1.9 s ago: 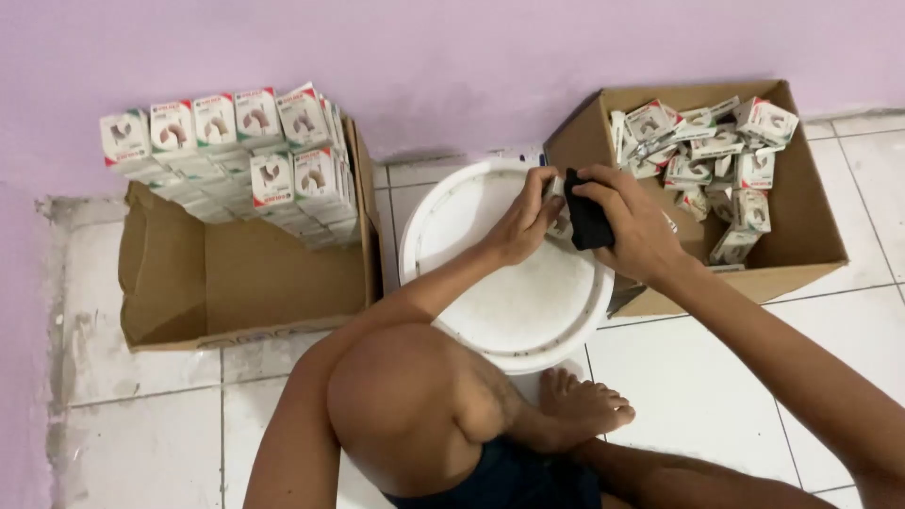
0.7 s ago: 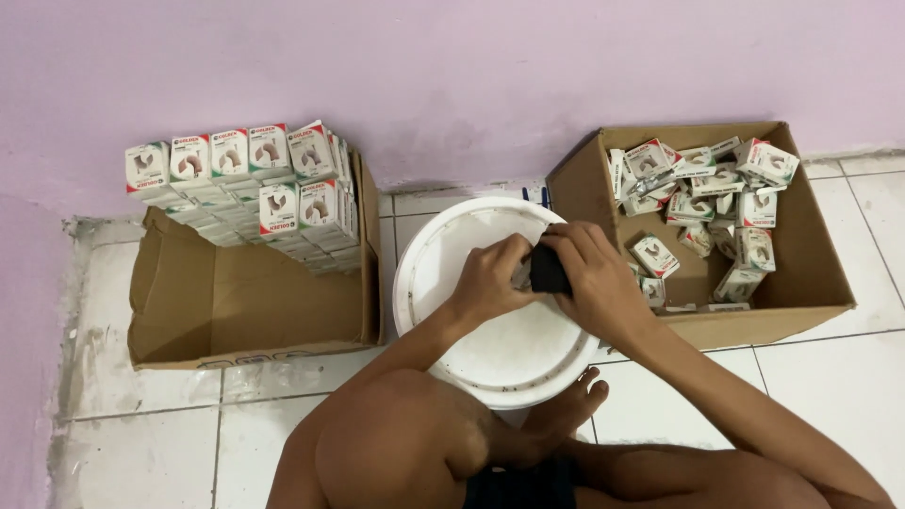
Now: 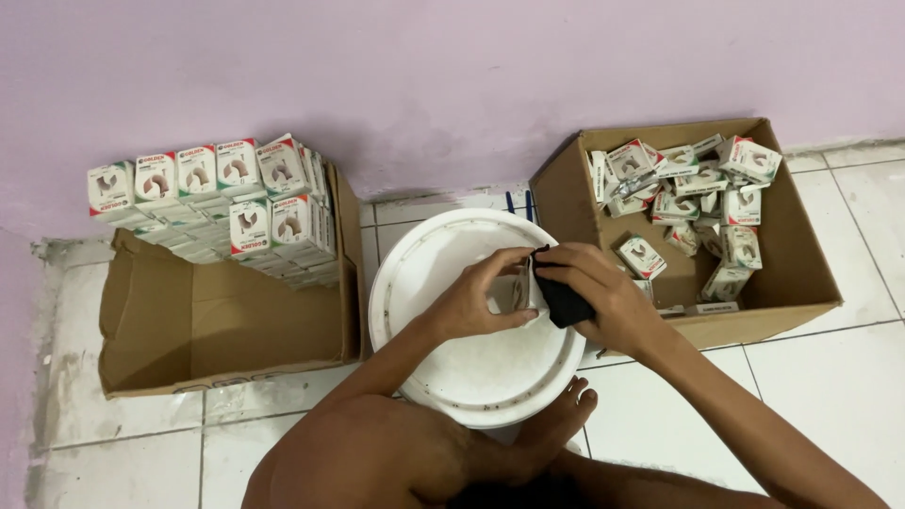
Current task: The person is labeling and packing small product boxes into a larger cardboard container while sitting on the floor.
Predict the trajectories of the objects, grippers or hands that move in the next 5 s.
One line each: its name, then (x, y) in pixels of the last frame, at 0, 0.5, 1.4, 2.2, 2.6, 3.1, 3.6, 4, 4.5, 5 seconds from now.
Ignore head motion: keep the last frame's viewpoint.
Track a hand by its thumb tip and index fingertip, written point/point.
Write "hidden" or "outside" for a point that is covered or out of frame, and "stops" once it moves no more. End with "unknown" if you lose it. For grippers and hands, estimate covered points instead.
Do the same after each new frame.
black cloth: (561, 294) (556, 335) (561, 270) (552, 270) (545, 272) (533, 286) (543, 267) (542, 272) (528, 289) (543, 275)
left hand: (535, 315)/(537, 248) (529, 322)/(542, 259) (523, 312)/(530, 256) (506, 275)/(534, 257) (506, 274)/(534, 246) (501, 275)/(531, 249) (501, 271)/(532, 248) (499, 272)/(531, 249) (494, 278)/(523, 236) (497, 280)/(526, 268)
right hand: (552, 298)/(540, 275) (542, 343)/(528, 312) (538, 279)/(561, 256) (549, 272)/(542, 256) (542, 278)/(534, 264) (530, 296)/(518, 280) (541, 275)/(531, 256) (542, 282)/(533, 263) (522, 297)/(511, 280) (541, 286)/(533, 263)

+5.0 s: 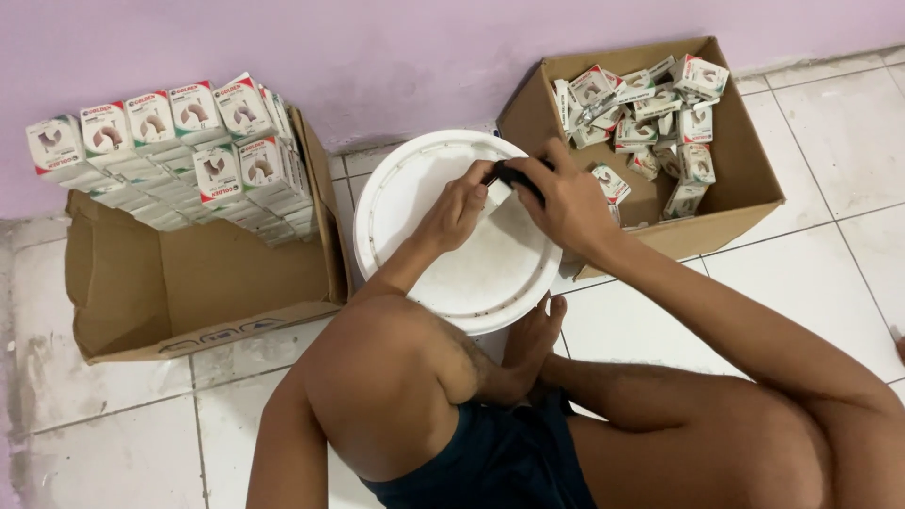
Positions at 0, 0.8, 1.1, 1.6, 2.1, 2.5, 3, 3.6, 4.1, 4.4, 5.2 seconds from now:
small white product box: (496, 194) (492, 195) (482, 194) (471, 159) (476, 173) (481, 173) (471, 170) (466, 178) (477, 169) (476, 172) (474, 161)
black cloth: (520, 177) (522, 188) (493, 177) (505, 139) (504, 130) (516, 137) (504, 134) (487, 147) (501, 141) (495, 140) (510, 136)
left hand: (478, 184)/(504, 176) (479, 177)/(511, 179) (467, 172)/(499, 179) (477, 155)/(476, 128) (497, 186)/(469, 159) (500, 189)/(475, 161) (489, 186)/(469, 156) (487, 181)/(468, 147) (489, 178)/(472, 161) (485, 179)/(470, 162) (481, 170)/(468, 157)
right hand: (519, 188)/(510, 165) (518, 201)/(512, 174) (499, 193)/(493, 175) (506, 152)/(481, 129) (508, 147)/(484, 128) (515, 151)/(497, 130) (504, 147)/(485, 125) (488, 169)/(464, 146) (499, 152)/(482, 128) (496, 160)/(478, 134) (508, 152)/(494, 128)

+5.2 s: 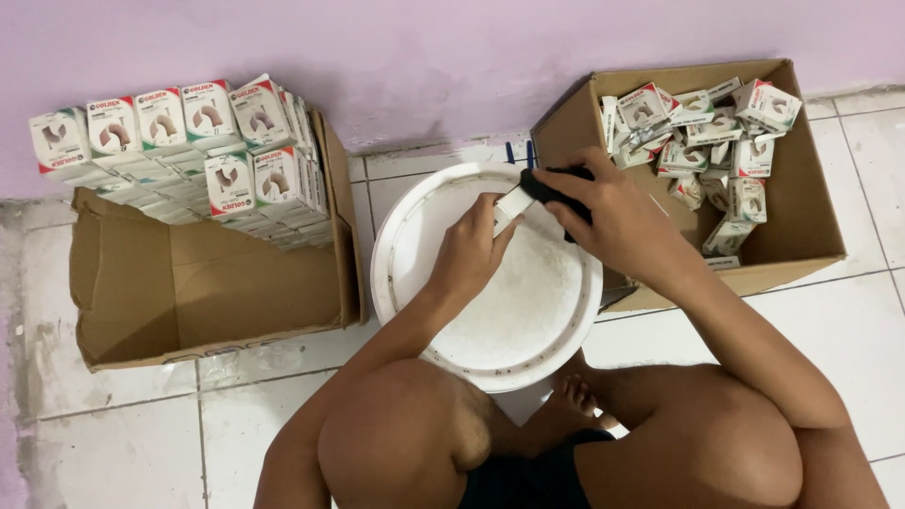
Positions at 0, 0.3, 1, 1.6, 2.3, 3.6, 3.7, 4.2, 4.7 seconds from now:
black cloth: (557, 191) (540, 203) (540, 201) (539, 201) (573, 192) (552, 216) stops
right hand: (554, 210)/(540, 179) (540, 219)/(522, 190) (536, 215)/(518, 185) (539, 215)/(516, 188) (568, 186)/(554, 154) (549, 219)/(537, 197) (546, 222)/(535, 201) (542, 225)/(536, 200) (537, 222)/(523, 192)

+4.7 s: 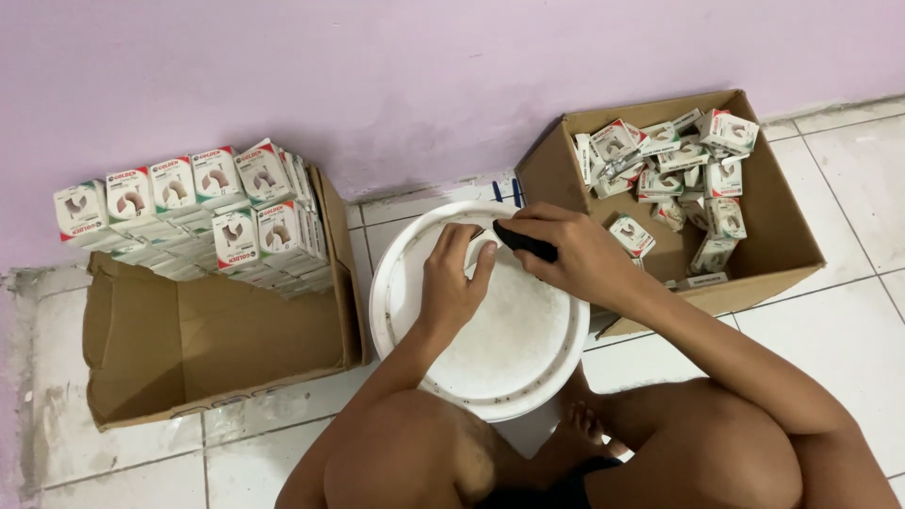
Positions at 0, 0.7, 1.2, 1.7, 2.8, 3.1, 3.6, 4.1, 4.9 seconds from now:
black cloth: (527, 243) (527, 244) (529, 244) (529, 243) (529, 249) (529, 244) (530, 242) (532, 247) (553, 249)
right hand: (517, 252)/(502, 226) (518, 256)/(503, 227) (522, 254)/(506, 225) (521, 256)/(505, 225) (519, 264)/(502, 230) (518, 254)/(504, 224) (520, 253)/(506, 223) (521, 259)/(505, 226) (546, 259)/(537, 223)

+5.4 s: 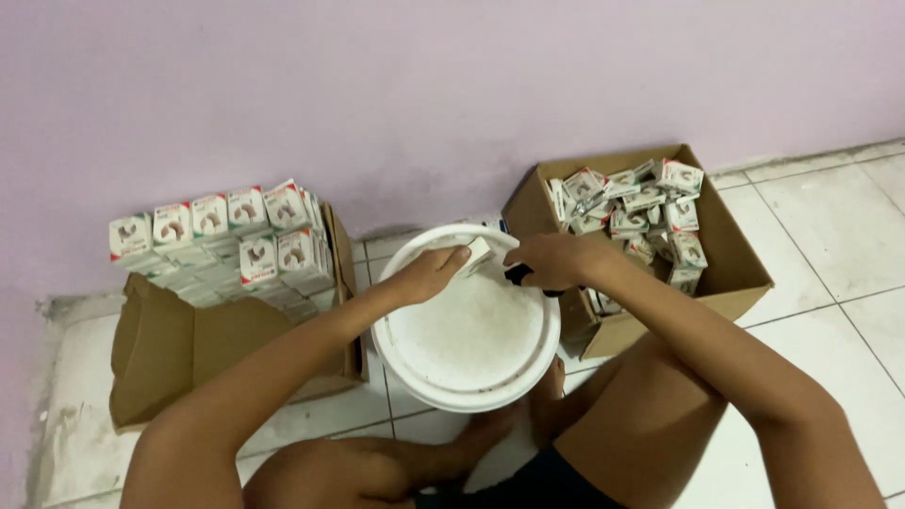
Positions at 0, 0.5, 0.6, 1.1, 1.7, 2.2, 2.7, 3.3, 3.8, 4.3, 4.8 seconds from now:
small white product box: (474, 256) (473, 262) (476, 271) (483, 303) (471, 305) (472, 296) stops
black cloth: (520, 273) (526, 283) (524, 283) (539, 288) (515, 268) (519, 285) (516, 286) (518, 290) (517, 292) (515, 300) (513, 302)
left hand: (466, 247)/(474, 249) (468, 259)/(474, 257) (469, 268)/(475, 270) (481, 295)/(479, 299) (464, 304)/(475, 288) (464, 293)/(476, 288) (460, 289)/(476, 283) (466, 290)/(480, 281) (468, 291)/(481, 283) (468, 292)/(480, 280) (464, 294)/(471, 281)
right hand: (522, 278)/(505, 263) (528, 286)/(513, 273) (528, 287)/(512, 273) (549, 301)/(530, 283) (521, 253)/(514, 226) (512, 287)/(509, 252) (511, 289)/(509, 262) (508, 289)/(499, 275) (506, 292)/(494, 278) (506, 307)/(493, 278) (501, 308)/(488, 281)

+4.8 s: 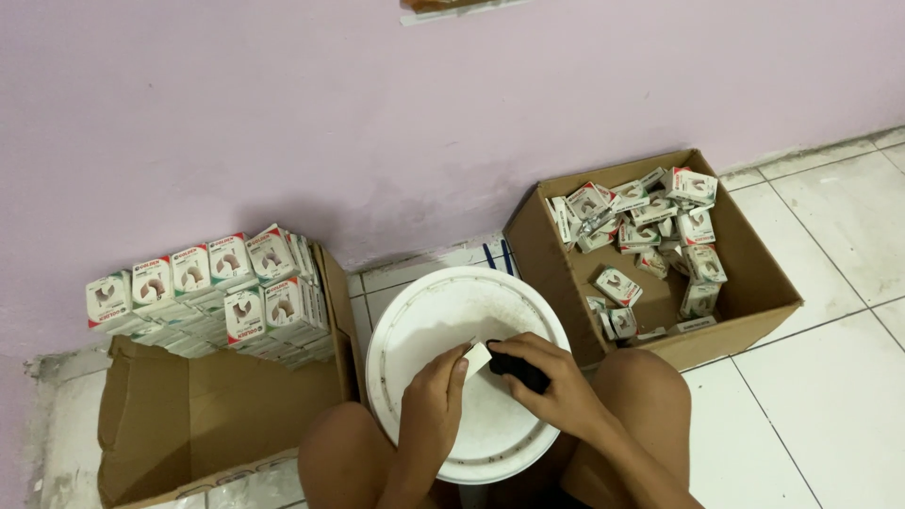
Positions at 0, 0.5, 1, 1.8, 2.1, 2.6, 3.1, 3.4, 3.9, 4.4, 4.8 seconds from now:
left hand: (462, 362)/(470, 341) (460, 359)/(471, 341) (458, 358)/(472, 342) (462, 360)/(475, 345) (462, 360)/(475, 344) (463, 360)/(477, 345) (461, 359)/(476, 347) (461, 359)/(477, 344) (463, 360)/(476, 345) (458, 377)/(470, 351) (440, 377)/(454, 347)

